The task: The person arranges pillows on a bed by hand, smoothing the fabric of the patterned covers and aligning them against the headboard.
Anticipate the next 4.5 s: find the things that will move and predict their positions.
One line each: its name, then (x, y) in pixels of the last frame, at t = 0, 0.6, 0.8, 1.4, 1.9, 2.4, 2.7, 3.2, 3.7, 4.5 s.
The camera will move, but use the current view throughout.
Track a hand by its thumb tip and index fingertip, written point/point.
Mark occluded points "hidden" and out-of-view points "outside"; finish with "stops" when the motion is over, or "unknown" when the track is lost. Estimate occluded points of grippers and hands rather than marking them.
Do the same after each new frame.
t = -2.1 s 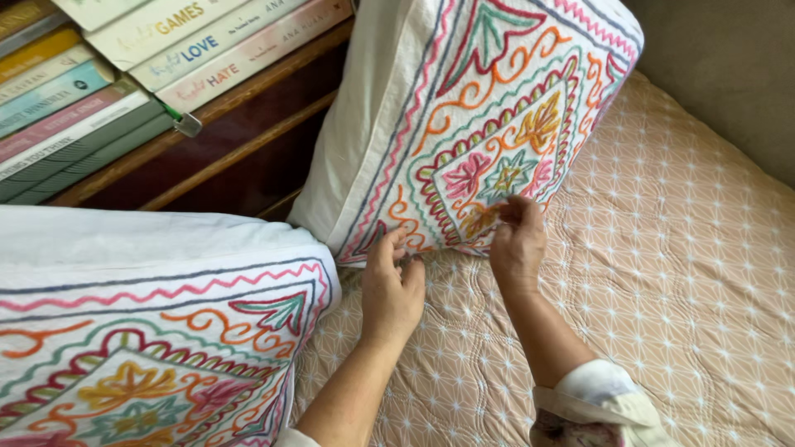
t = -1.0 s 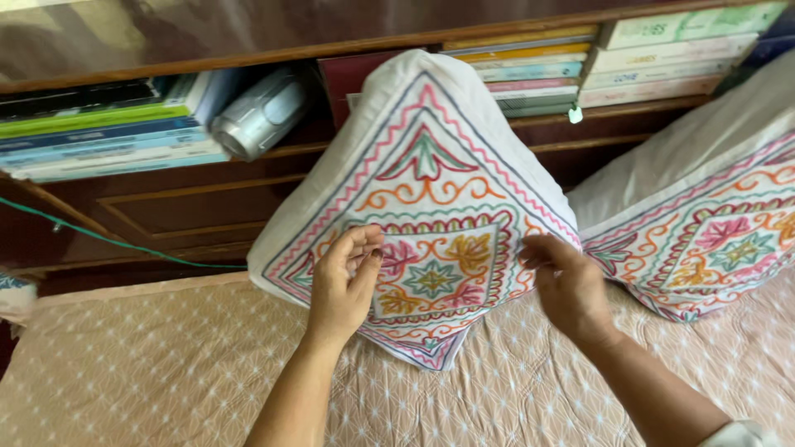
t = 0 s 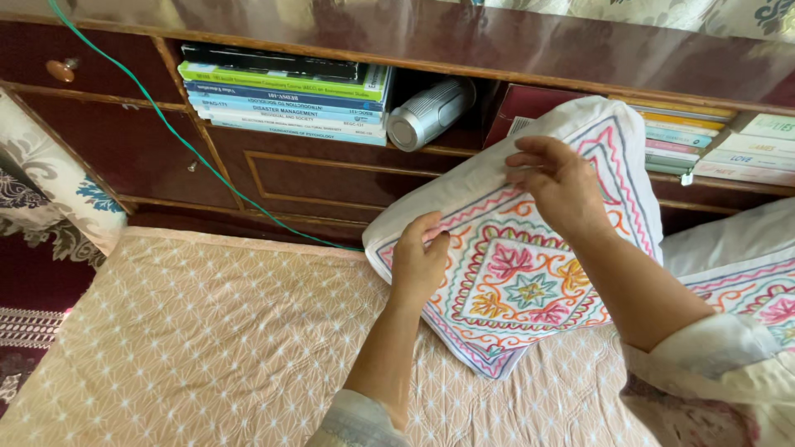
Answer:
left hand: (445, 238)/(437, 220) (452, 277)/(460, 225) (434, 269)/(416, 216) (458, 302)/(473, 267) (472, 316)/(481, 293) (472, 350)/(484, 318) (472, 356)/(487, 323) (487, 367)/(492, 334) (499, 376)/(501, 354) (493, 360)/(495, 340)
right hand: (519, 188)/(506, 156) (523, 259)/(503, 223) (546, 277)/(543, 230) (486, 317)/(474, 281) (474, 344)/(469, 316) (485, 374)/(475, 350) (493, 382)/(481, 357) (504, 357)/(505, 363) (514, 369)/(512, 360) (518, 360)/(503, 349)

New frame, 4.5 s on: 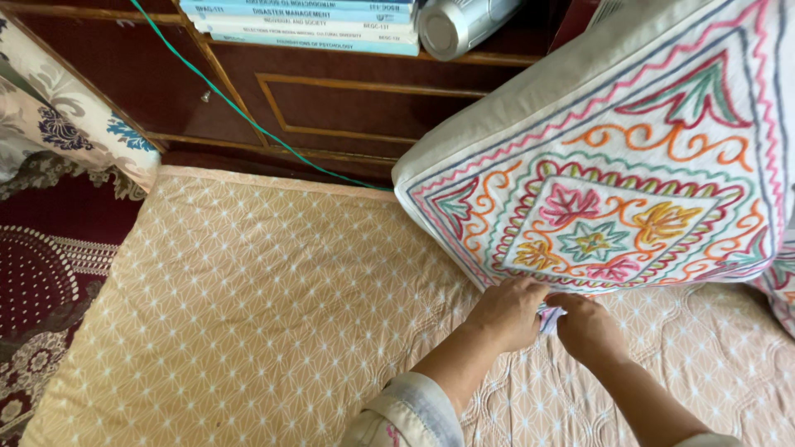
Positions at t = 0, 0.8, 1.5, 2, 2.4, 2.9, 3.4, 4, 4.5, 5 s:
white square embroidered cushion: (593, 238) (714, 162) (714, 162) (714, 162) (714, 162) (714, 162) (714, 162) hidden hidden hidden
left hand: (541, 315)/(545, 293) (612, 137)/(629, 25) unknown
right hand: (567, 315)/(550, 300) outside unknown

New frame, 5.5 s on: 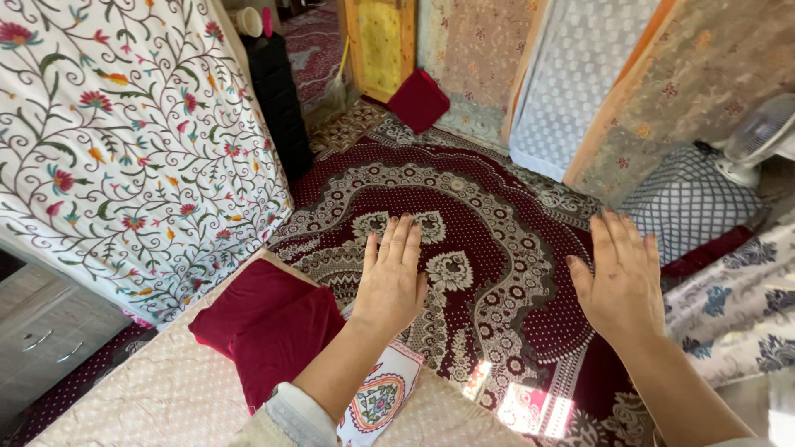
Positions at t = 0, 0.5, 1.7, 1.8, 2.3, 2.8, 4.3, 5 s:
white paisley embroidered pillow: (370, 391) (370, 391) (370, 391) (370, 391) (370, 391) (370, 391) (338, 443) (251, 354)
left hand: (421, 273)/(412, 225) (450, 256)/(432, 215) (366, 277)/(334, 254) (355, 279)/(323, 262) (349, 351)/(317, 348) (427, 395)/(402, 401) (363, 419)/(340, 441) (349, 424)/outside
right hand: (570, 259)/(597, 216) (561, 215)/(571, 175) (407, 206)/(403, 174) (392, 207)/(386, 175) (385, 257)/(374, 231) (445, 298)/(431, 276) (329, 424)/(317, 423) (304, 362)/(282, 348)

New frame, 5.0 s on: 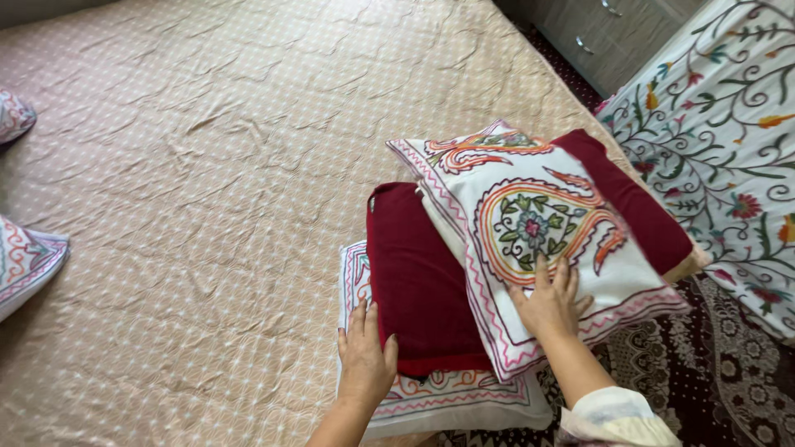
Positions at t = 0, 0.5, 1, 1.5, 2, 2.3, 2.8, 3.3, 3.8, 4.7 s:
white square embroidered cushion: (429, 385) (429, 385) (429, 385) (306, 344) (246, 354) (242, 347) (233, 348) stops
left hand: (394, 339)/(371, 305) (357, 374)/(331, 385) (344, 402)/(342, 411) (168, 360)/(170, 376) (167, 365)/(140, 348) (200, 386)/(162, 378) (205, 388)/(169, 382) (207, 385)/(170, 377) (204, 382)/(168, 375) (201, 392)/(166, 382)
right hand: (513, 290)/(544, 258) (392, 351)/(404, 321) (350, 355)/(358, 326) (368, 338)/(378, 325) (227, 397)/(229, 360) (227, 428)/(223, 390) (232, 373)/(221, 348) (190, 359)/(170, 347) (193, 323)/(179, 312) (237, 392)/(237, 359)

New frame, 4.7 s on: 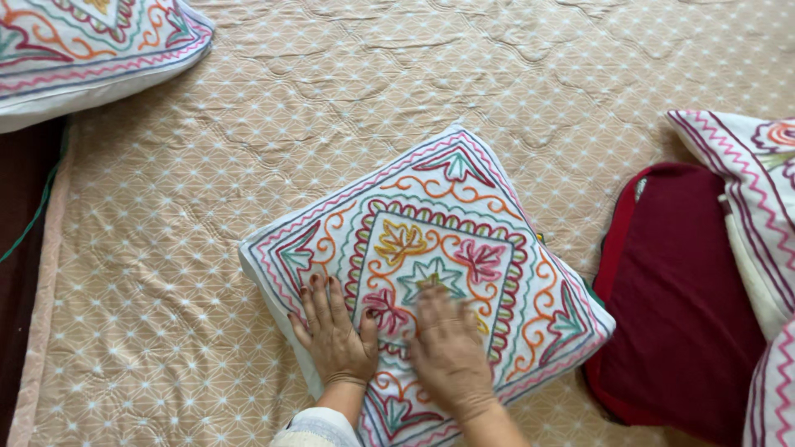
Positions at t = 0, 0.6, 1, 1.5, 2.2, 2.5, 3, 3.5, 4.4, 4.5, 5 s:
white square embroidered cushion: (430, 286) (430, 286) (430, 286) (430, 286) (430, 286) (430, 286) (430, 286) (440, 283) (415, 247) (397, 237) (398, 231)
left hand: (368, 312)/(330, 278) (359, 312)/(321, 278) (360, 314)/(321, 278) (365, 313)/(328, 278) (370, 309)/(333, 277) (366, 307)/(329, 275) (370, 306)/(333, 273) (375, 309)/(338, 276) (263, 220)/(262, 198) (280, 203)/(247, 185) (345, 248)/(328, 205)
right hand: (412, 337)/(426, 297) outside (484, 342)/(504, 307) (489, 294)/(500, 267) (393, 278)/(381, 241) (427, 152)/(435, 138) (430, 134)/(438, 114) (518, 187)/(530, 178) (510, 267)/(526, 270) (487, 256)/(509, 258) (393, 280)/(399, 249)

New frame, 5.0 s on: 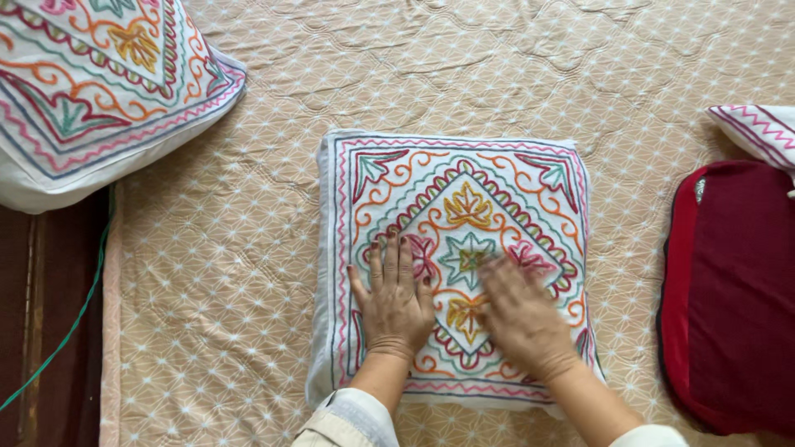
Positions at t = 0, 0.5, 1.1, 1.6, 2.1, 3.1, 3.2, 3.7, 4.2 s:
left hand: (427, 279)/(407, 237) (426, 275)/(398, 233) (430, 271)/(403, 232) (430, 265)/(406, 228) (427, 270)/(403, 232) (424, 284)/(399, 243) (422, 284)/(397, 243) (425, 285)/(399, 243) (459, 245)/(445, 202)
right hand: (481, 309)/(485, 277) (519, 210)/(515, 183) (439, 155)/(434, 121) (374, 186)/(369, 155) (447, 264)/(454, 222) (453, 351)/(458, 311) (520, 309)/(542, 273) (503, 217)/(535, 184) (511, 219)/(536, 188)

